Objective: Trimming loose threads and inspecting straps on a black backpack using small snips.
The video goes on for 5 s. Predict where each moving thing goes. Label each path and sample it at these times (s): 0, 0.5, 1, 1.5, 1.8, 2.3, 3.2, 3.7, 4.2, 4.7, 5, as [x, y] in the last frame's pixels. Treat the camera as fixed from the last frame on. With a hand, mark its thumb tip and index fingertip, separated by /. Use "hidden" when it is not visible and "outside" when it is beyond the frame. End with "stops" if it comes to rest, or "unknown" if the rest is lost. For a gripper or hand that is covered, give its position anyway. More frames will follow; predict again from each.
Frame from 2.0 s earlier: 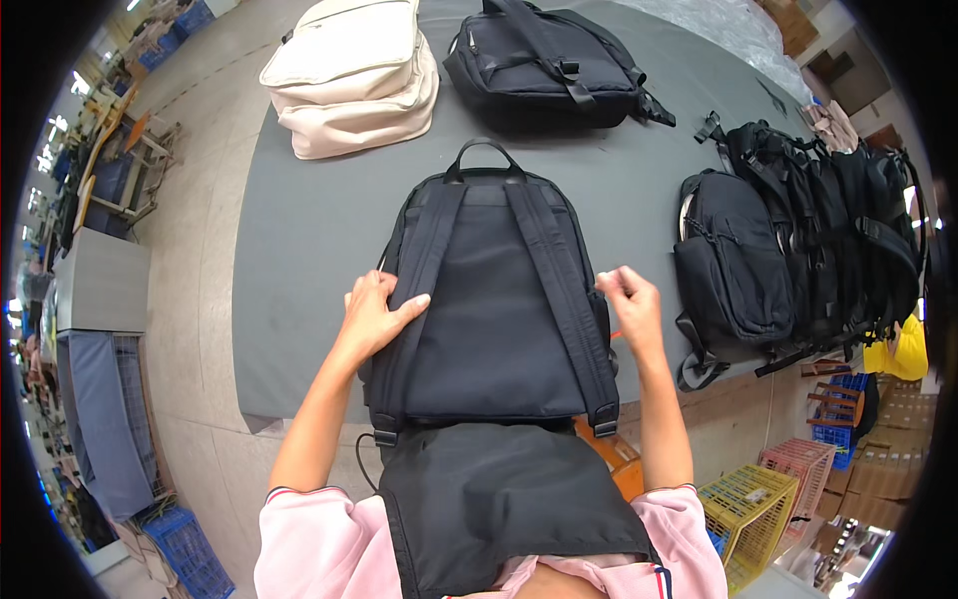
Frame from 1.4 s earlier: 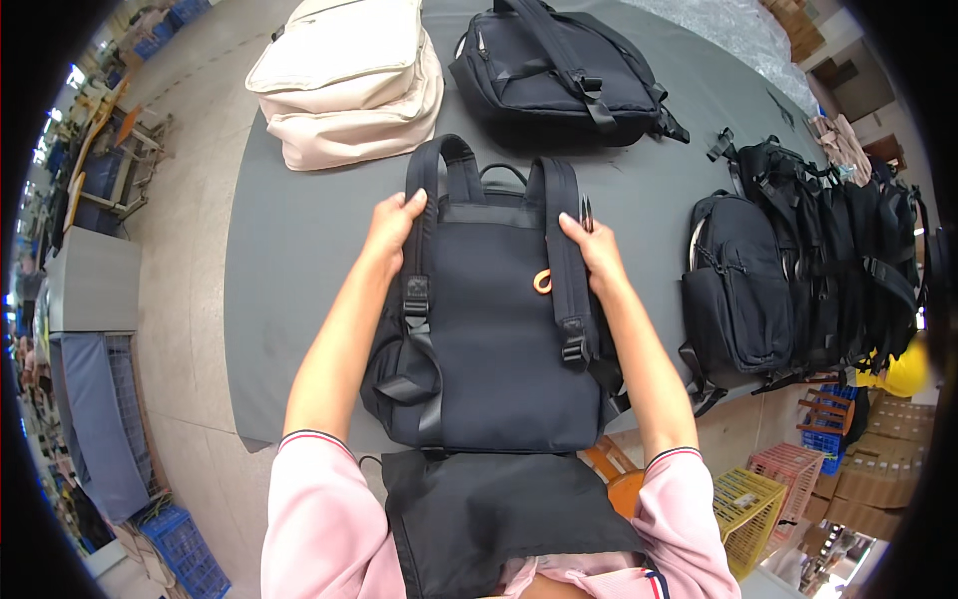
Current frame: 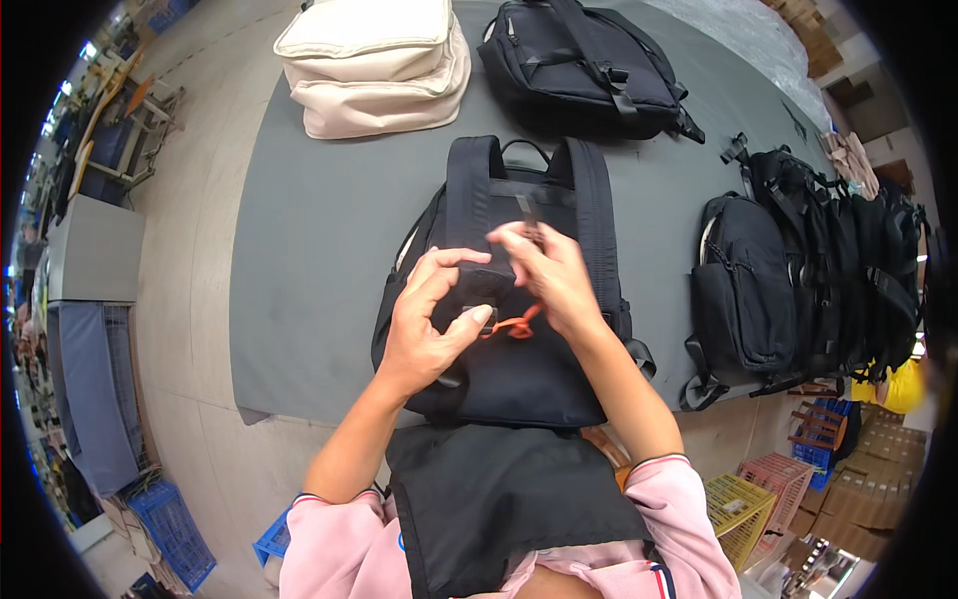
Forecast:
thread snips with orange cord: [531, 228] [543, 300] [532, 300] [546, 295] [554, 320] [534, 310] [518, 311] [549, 295] [529, 337] [534, 332] [507, 360]
left hand: [488, 319]/[481, 289] [495, 326]/[490, 290] [487, 331]/[487, 303] [493, 338]/[495, 309] [502, 336]/[497, 305] [513, 341]/[502, 309] [443, 369]/[475, 364] [509, 374]/[498, 336] [500, 365]/[494, 330] [499, 365]/[484, 322] [517, 255]/[510, 253]
right hand: [507, 235]/[494, 235] [536, 312]/[549, 281] [541, 316]/[540, 288] [567, 288]/[535, 287] [546, 329]/[557, 305] [541, 320]/[551, 300] [488, 323]/[491, 312] [521, 299]/[506, 306] [529, 343]/[540, 324] [528, 339]/[542, 322] [486, 351]/[477, 329]

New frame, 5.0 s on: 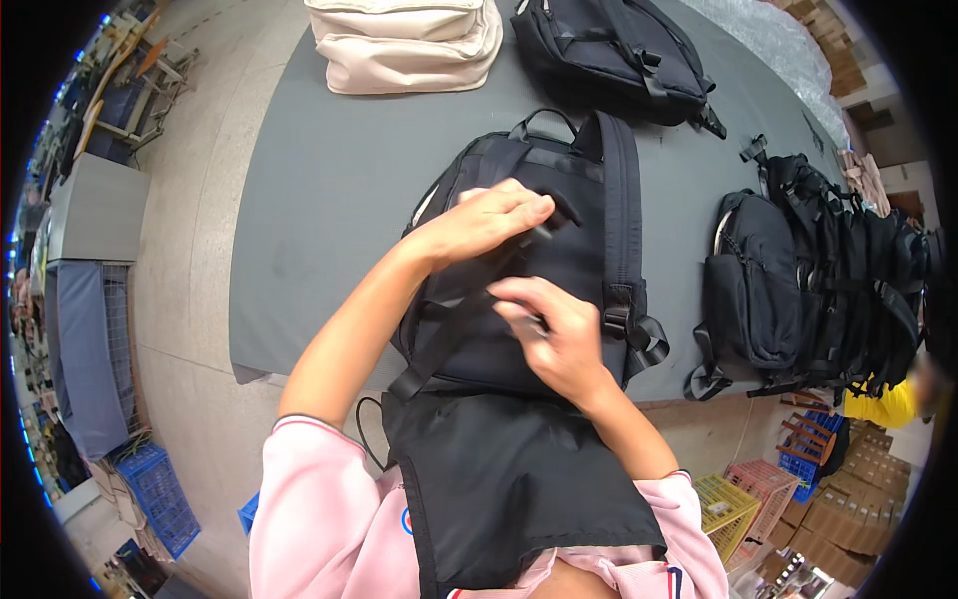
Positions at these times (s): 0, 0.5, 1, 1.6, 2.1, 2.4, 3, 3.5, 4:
thread snips with orange cord: [530, 319] [498, 355] [531, 303] [521, 356] [531, 350] [534, 351] [532, 350] [541, 336] [588, 324]
left hand: [546, 215]/[536, 215] [409, 384]/[398, 355] [443, 400]/[438, 384] [485, 366]/[486, 338] [489, 373]/[491, 339] [491, 374]/[491, 343] [494, 375]/[498, 346] [505, 336]/[508, 325] [516, 311]/[516, 304]
right hand: [508, 308]/[502, 283] [513, 349]/[480, 319] [519, 297]/[512, 286] [526, 367]/[531, 340] [530, 359]/[537, 336] [532, 360]/[541, 339] [532, 362]/[540, 339] [528, 338]/[524, 317] [567, 321]/[590, 299]

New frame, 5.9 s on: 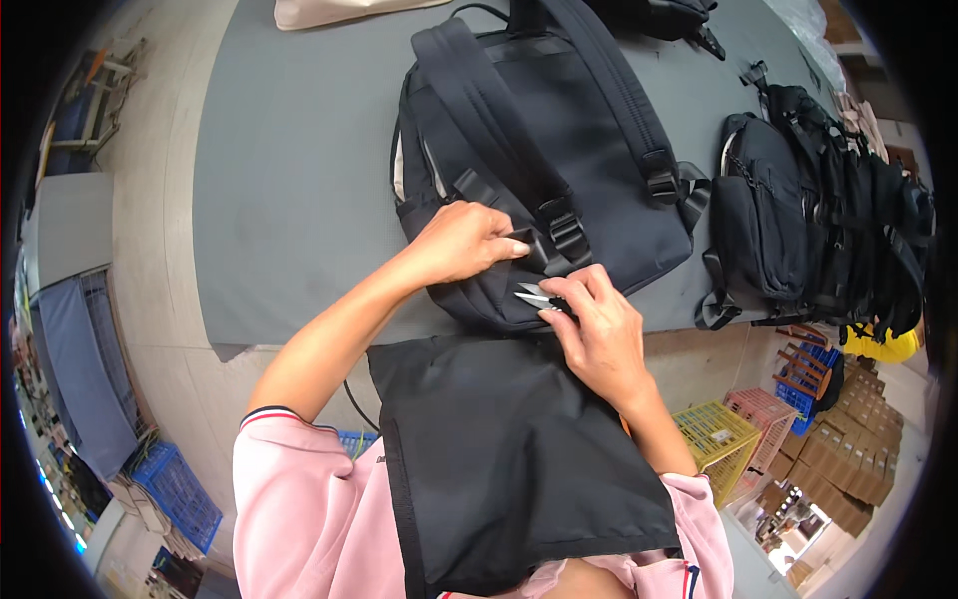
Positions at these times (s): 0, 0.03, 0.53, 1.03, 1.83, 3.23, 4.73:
black backpack: [542, 172] [540, 172] [532, 175] [530, 175] [528, 176] [521, 154] [479, 184]
thread snips with orange cord: [545, 299] [545, 299] [537, 317] [543, 317] [509, 274] [496, 365] [644, 207]
left hand: [519, 248]/[485, 251] [522, 248]/[486, 250] [521, 252]/[490, 253] [523, 253]/[493, 250] [531, 238]/[505, 234] [404, 273]/[402, 241] [557, 180]/[563, 166]
right hand: [547, 313]/[549, 285] [550, 314]/[553, 287] [547, 331]/[551, 307] [553, 330]/[554, 308] [520, 287]/[525, 271] [502, 363]/[496, 347] [629, 210]/[643, 190]

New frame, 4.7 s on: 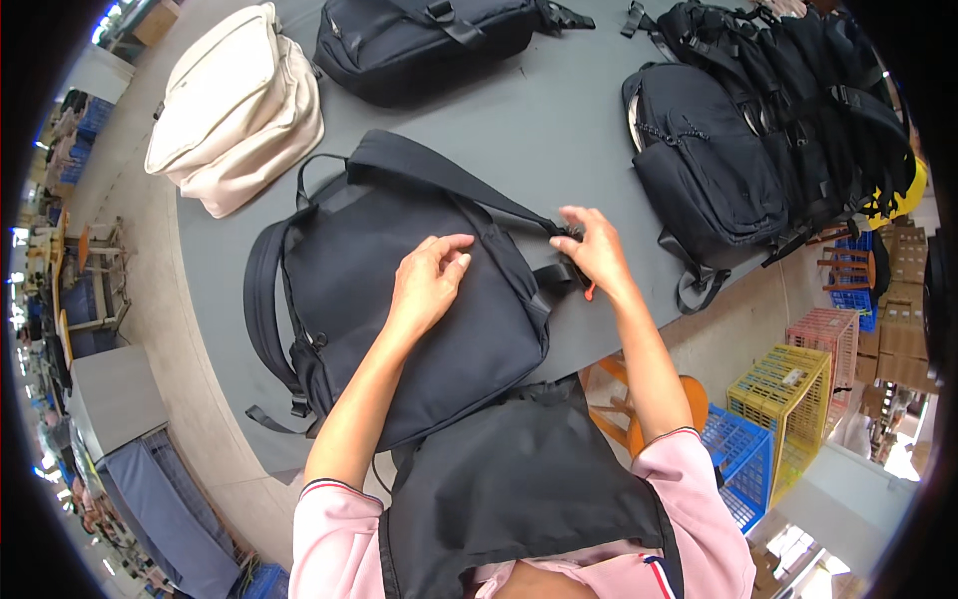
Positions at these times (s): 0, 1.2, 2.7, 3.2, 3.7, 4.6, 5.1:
black backpack: [407, 292] [435, 312] [428, 326] [431, 320] [428, 326] [362, 333] [365, 340]
thread snips with orange cord: [570, 232] [581, 351] [570, 340] [576, 345] [542, 376] [517, 367] [551, 332]
left hand: [464, 260]/[467, 243] [558, 313]/[555, 299] [551, 303]/[538, 301] [546, 307]/[535, 303] [499, 305]/[500, 314] [484, 385]/[425, 374] [484, 390]/[482, 364]
right hand: [556, 243]/[564, 216] [537, 361]/[552, 337] [586, 346]/[576, 330] [572, 353]/[569, 335] [548, 384]/[543, 366] [483, 377]/[484, 340] [515, 335]/[525, 309]

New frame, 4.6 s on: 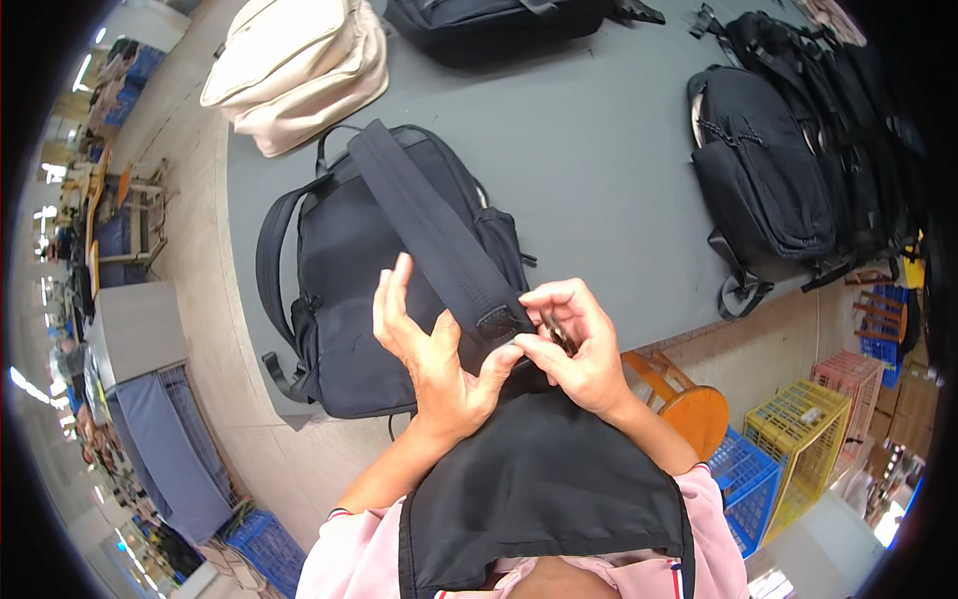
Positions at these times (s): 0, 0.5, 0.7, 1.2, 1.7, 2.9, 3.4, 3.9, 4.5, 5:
thread snips with orange cord: [555, 331] [596, 298] [576, 331] [555, 323] [562, 320] [565, 327] [555, 321] [555, 320] [561, 327] [563, 323]
left hand: [520, 343]/[459, 326] [519, 350]/[520, 323] [527, 348]/[524, 320] [526, 348]/[521, 322] [543, 345]/[500, 337] [540, 343]/[527, 326] [536, 346]/[524, 329] [538, 345]/[527, 327] [540, 343]/[524, 324] [546, 343]/[522, 328]
right hand: [519, 337]/[526, 299] [559, 296]/[573, 270] [567, 339]/[576, 308] [558, 334]/[564, 309] [564, 331]/[572, 303] [561, 338]/[573, 308] [564, 334]/[565, 307] [564, 335]/[567, 307] [566, 338]/[572, 308] [567, 340]/[576, 307]

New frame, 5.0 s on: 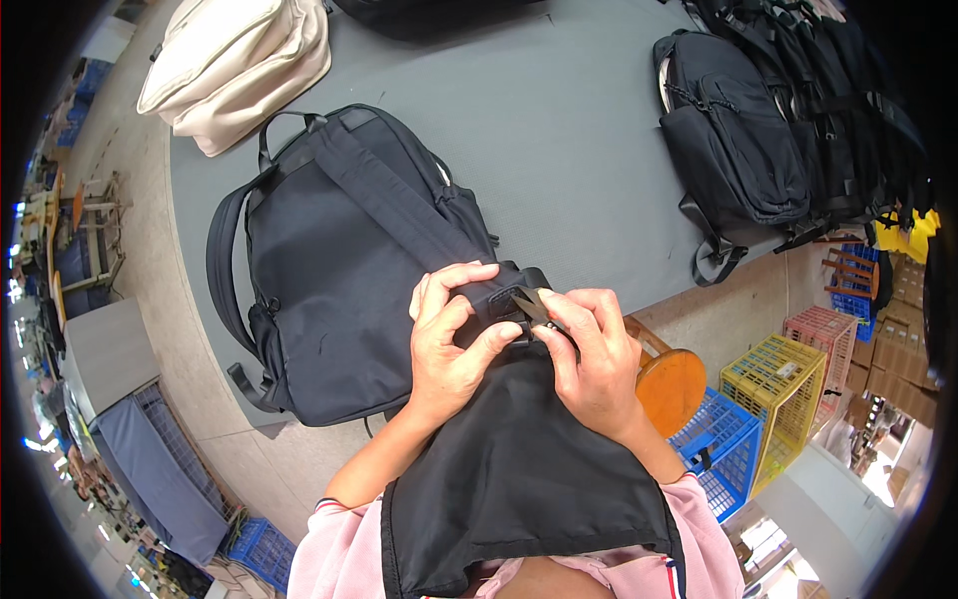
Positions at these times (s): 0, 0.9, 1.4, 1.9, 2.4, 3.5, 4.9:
thread snips with orange cord: [537, 310] [539, 310] [527, 301] [522, 303] [531, 305] [546, 313] [582, 291]
left hand: [521, 332]/[493, 317] [512, 320]/[500, 306] [496, 311]/[493, 322] [489, 306]/[478, 331] [489, 310]/[485, 317] [498, 309]/[477, 330] [462, 323]/[438, 334]
right hand: [543, 327]/[551, 292] [542, 326]/[545, 291] [535, 314]/[535, 288] [549, 320]/[541, 296] [559, 319]/[548, 295] [555, 322]/[553, 296] [540, 297]/[539, 271]

